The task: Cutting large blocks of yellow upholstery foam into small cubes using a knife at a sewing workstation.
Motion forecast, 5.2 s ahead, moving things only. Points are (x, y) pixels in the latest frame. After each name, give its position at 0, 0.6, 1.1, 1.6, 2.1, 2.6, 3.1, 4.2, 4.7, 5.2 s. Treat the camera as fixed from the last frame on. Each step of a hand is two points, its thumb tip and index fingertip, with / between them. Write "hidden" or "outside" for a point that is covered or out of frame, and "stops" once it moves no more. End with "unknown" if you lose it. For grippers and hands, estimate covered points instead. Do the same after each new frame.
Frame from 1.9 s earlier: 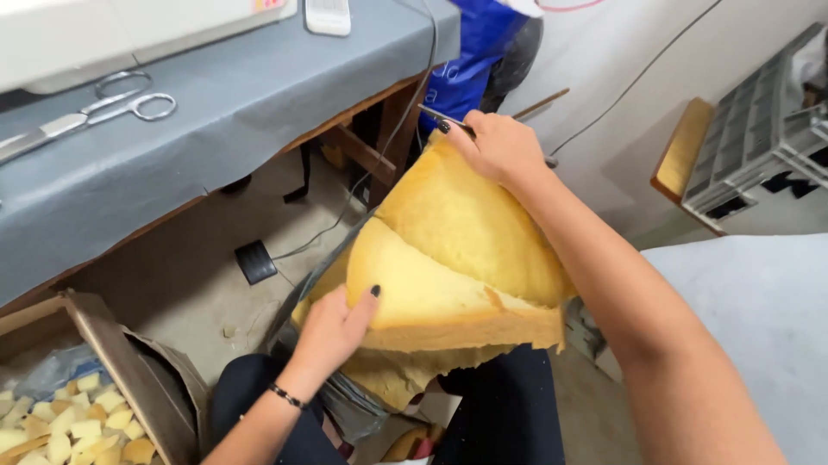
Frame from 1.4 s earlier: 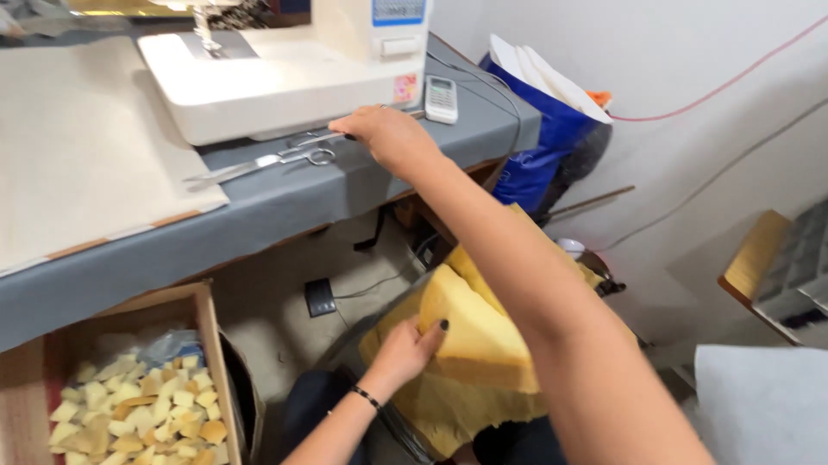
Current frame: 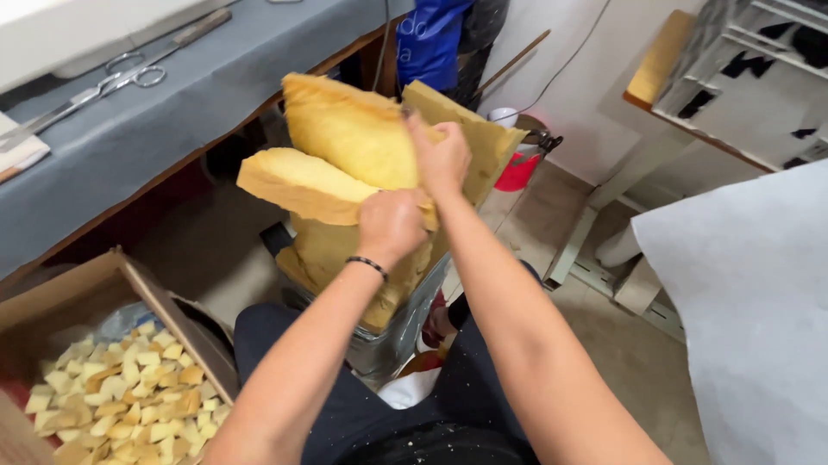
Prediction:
large yellow foam block: (347, 161) (365, 220) (373, 181) (401, 221) (414, 244) (427, 229) (415, 216) (336, 188) (358, 190) (368, 203)
left hand: (417, 220)/(419, 213) (348, 312)/(347, 331) (357, 271)/(359, 284) (407, 352)/(399, 289) (357, 213)/(332, 188) (377, 196)/(371, 222) (358, 263)/(341, 276) (325, 207)/(308, 197) (384, 255)/(384, 249) (387, 283)/(396, 267)
right hand: (410, 123)/(429, 131) (446, 128)/(446, 149) (471, 90)/(473, 110) (354, 156)/(369, 149) (364, 174)/(373, 176) (376, 149)/(399, 164) (416, 126)/(428, 144) (385, 204)/(425, 179) (405, 177)/(447, 184) (435, 165)/(450, 179)

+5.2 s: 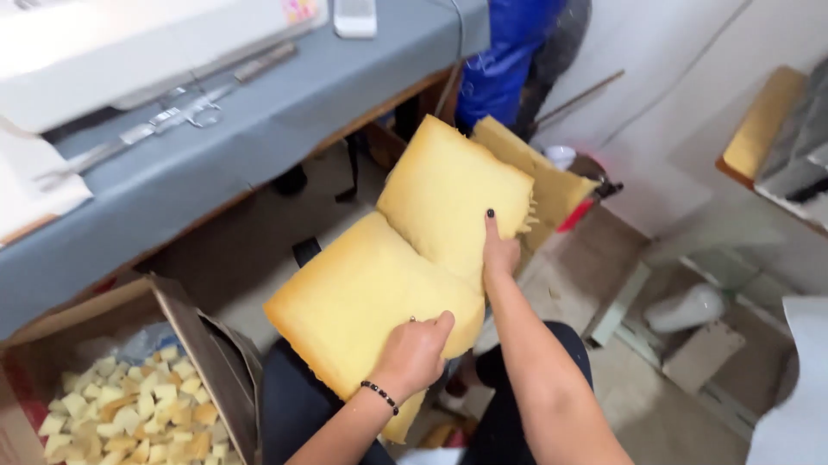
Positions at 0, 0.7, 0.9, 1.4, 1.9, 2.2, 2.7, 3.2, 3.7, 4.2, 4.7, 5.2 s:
large yellow foam block: (414, 252) (414, 236) (399, 230) (413, 227) (429, 231) (420, 224) (423, 231) (413, 223) (413, 225) (415, 233) (424, 233) (423, 239)
knife: (235, 78) (356, 183) (389, 212) (466, 280) (476, 315) (489, 287) (471, 324) (446, 255) (474, 346) (436, 263) (468, 330) (458, 276)
left hand: (427, 351)/(439, 334) (424, 317)/(432, 301) (425, 299)/(430, 294) (434, 292)/(431, 298) (427, 287)/(424, 295) (423, 282)/(419, 291) (392, 276)/(398, 281) (403, 288)/(406, 290) (384, 263)/(391, 266) (388, 298)/(394, 299) (445, 354)/(451, 278) (430, 326)/(426, 292)
right hand: (491, 217)/(504, 231) (331, 106)/(305, 99) (418, 146)/(399, 128) (486, 318)/(474, 290) (501, 363)/(481, 330) (513, 338)/(500, 309) (496, 370)/(478, 339) (461, 283)/(446, 261) (499, 396)/(486, 365) (449, 296)/(435, 271) (486, 371)/(472, 339) (478, 312)/(463, 282)

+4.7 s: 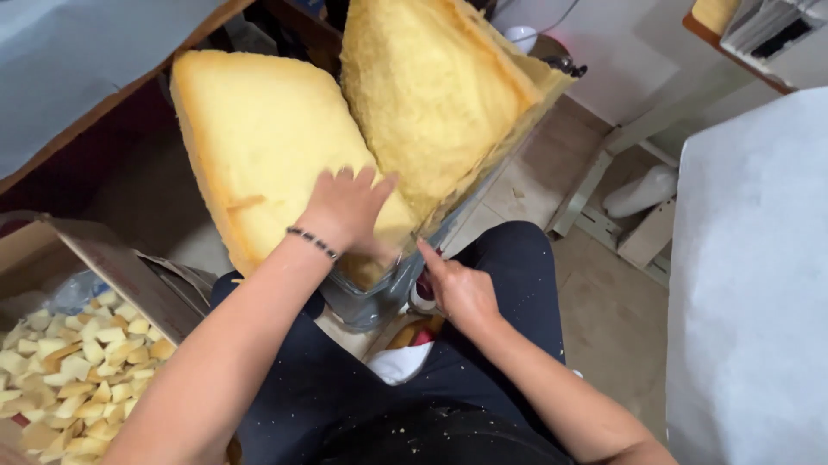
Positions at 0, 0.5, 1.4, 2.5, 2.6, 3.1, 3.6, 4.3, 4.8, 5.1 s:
large yellow foam block: (356, 136) (362, 146) (358, 150) (332, 156) (333, 155) (343, 153) (371, 153) (381, 178) (446, 153) (447, 183)
knife: (417, 238) (398, 181) (391, 178) (359, 173) (369, 198) (419, 270) (403, 114) (376, 110) hidden hidden
left hand: (393, 264)/(393, 184) (381, 239)/(372, 203) (368, 227)/(359, 211) (342, 228)/(338, 214) (331, 216)/(328, 209) (331, 219)/(333, 195) (404, 242)/(406, 243) (373, 266)/(381, 260) (390, 229)/(386, 210) (397, 182)/(370, 106)
right hand: (438, 275)/(422, 245) (424, 217)/(405, 187) (422, 212)/(399, 182) (382, 207)/(366, 184) (394, 230)/(377, 206) (451, 307)/(434, 275) (395, 151)/(385, 142) (380, 138)/(377, 137) (399, 113)/(394, 115) (439, 83)/(435, 82)

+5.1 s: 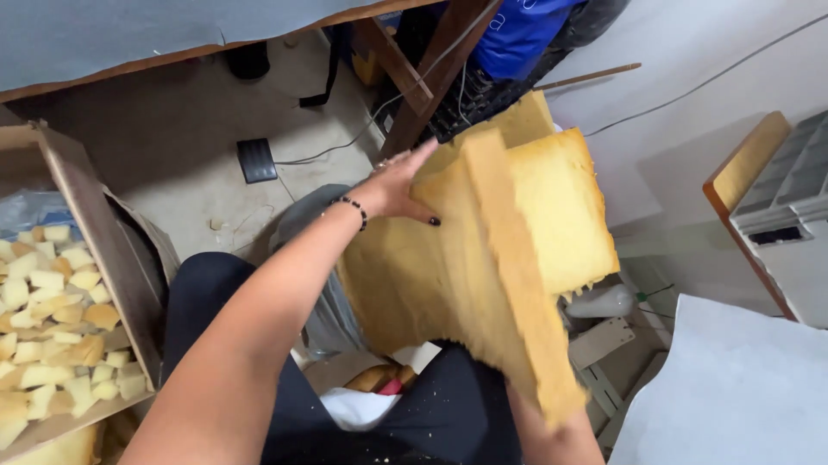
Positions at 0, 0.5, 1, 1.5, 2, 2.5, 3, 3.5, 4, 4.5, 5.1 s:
large yellow foam block: (485, 252) (489, 252) (496, 247) (505, 236) (501, 232) (496, 217) (513, 220) (509, 216) (507, 202) (497, 210) (496, 197)
knife: hidden hidden (547, 251) (450, 177) (443, 216) (438, 208) (457, 202) (433, 188) (446, 204) (459, 261) (459, 229)
left hand: (439, 232)/(439, 150) (443, 220)/(432, 184) (443, 196)/(435, 180) (426, 200)/(424, 198) (416, 194)/(417, 192) (403, 188)/(403, 186) (420, 189)/(420, 185) (419, 196)/(417, 197) (418, 197)/(416, 198) (400, 190)/(400, 183) (423, 187)/(401, 166)
right hand: (513, 159)/(507, 154) (624, 187)/(624, 181) (534, 320)/(574, 278) (461, 227)/(455, 198) (458, 255)/(447, 229) (460, 254)/(445, 227) (477, 266)/(466, 231) (452, 216)/(436, 192) (460, 232)/(452, 211) (479, 301)/(468, 275) (482, 278)/(473, 251)

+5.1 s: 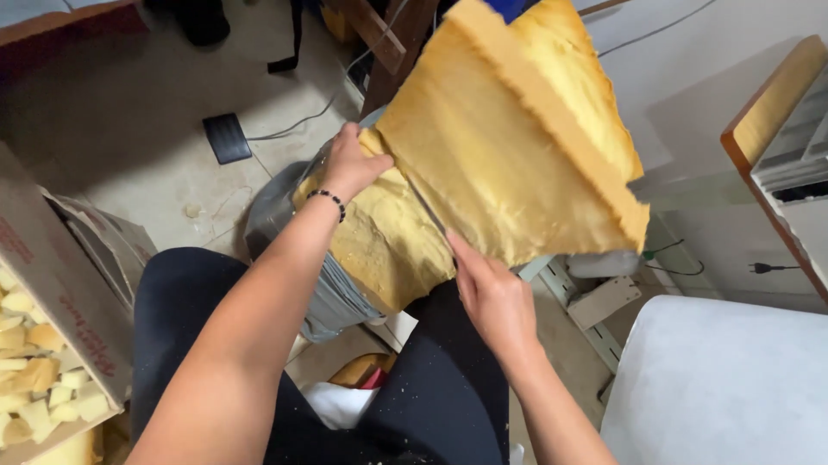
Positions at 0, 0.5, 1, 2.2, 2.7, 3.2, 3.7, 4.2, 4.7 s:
large yellow foam block: (479, 168) (487, 147) (481, 158) (475, 161) (473, 141) (455, 144) (469, 144) (477, 158) (479, 167)
knife: (431, 213) (396, 135) (370, 150) (442, 270) (344, 125) (369, 118) (385, 101) (348, 135) (408, 220)
left hand: (395, 163)/(369, 140) (379, 179)/(368, 160) (386, 184)/(375, 165) (345, 176)/(357, 148) (374, 168)/(340, 155) (370, 192)/(354, 205) (368, 196)/(350, 211) (378, 210)/(365, 206) (356, 201)/(344, 206)
right hand: (461, 266)/(447, 238) (426, 176)/(411, 152) (388, 181)/(374, 165) (495, 327)/(462, 285) (380, 165)/(367, 134) (383, 146)/(400, 128) (404, 139)/(409, 123) (371, 163)/(356, 152) (448, 263)/(420, 233)

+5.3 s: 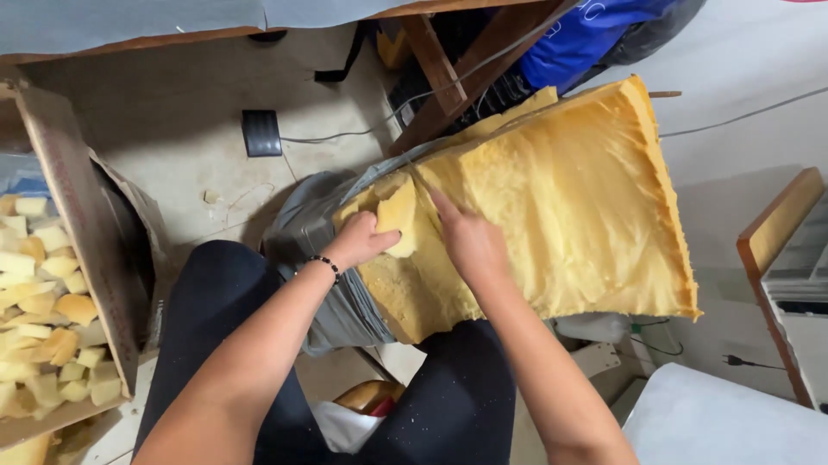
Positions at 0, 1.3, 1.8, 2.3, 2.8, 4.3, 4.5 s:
large yellow foam block: (524, 220) (518, 204) (529, 217) (524, 213) (524, 212) (515, 233) (514, 216)
knife: (423, 181) (412, 178) (419, 219) (428, 222) (396, 182) (448, 314) (469, 295)
left hand: (407, 239)/(383, 240) (399, 228)/(376, 233) (448, 191)/(396, 191) (415, 198)/(368, 200) (387, 210)/(377, 209) (388, 211)/(376, 195) (388, 210)/(373, 190)
right hand: (446, 221)/(435, 199) (427, 210)/(413, 189) (425, 243)/(415, 213) (447, 259)/(435, 231) (413, 204)/(395, 182) (477, 363)/(460, 322) (499, 350)/(484, 314)

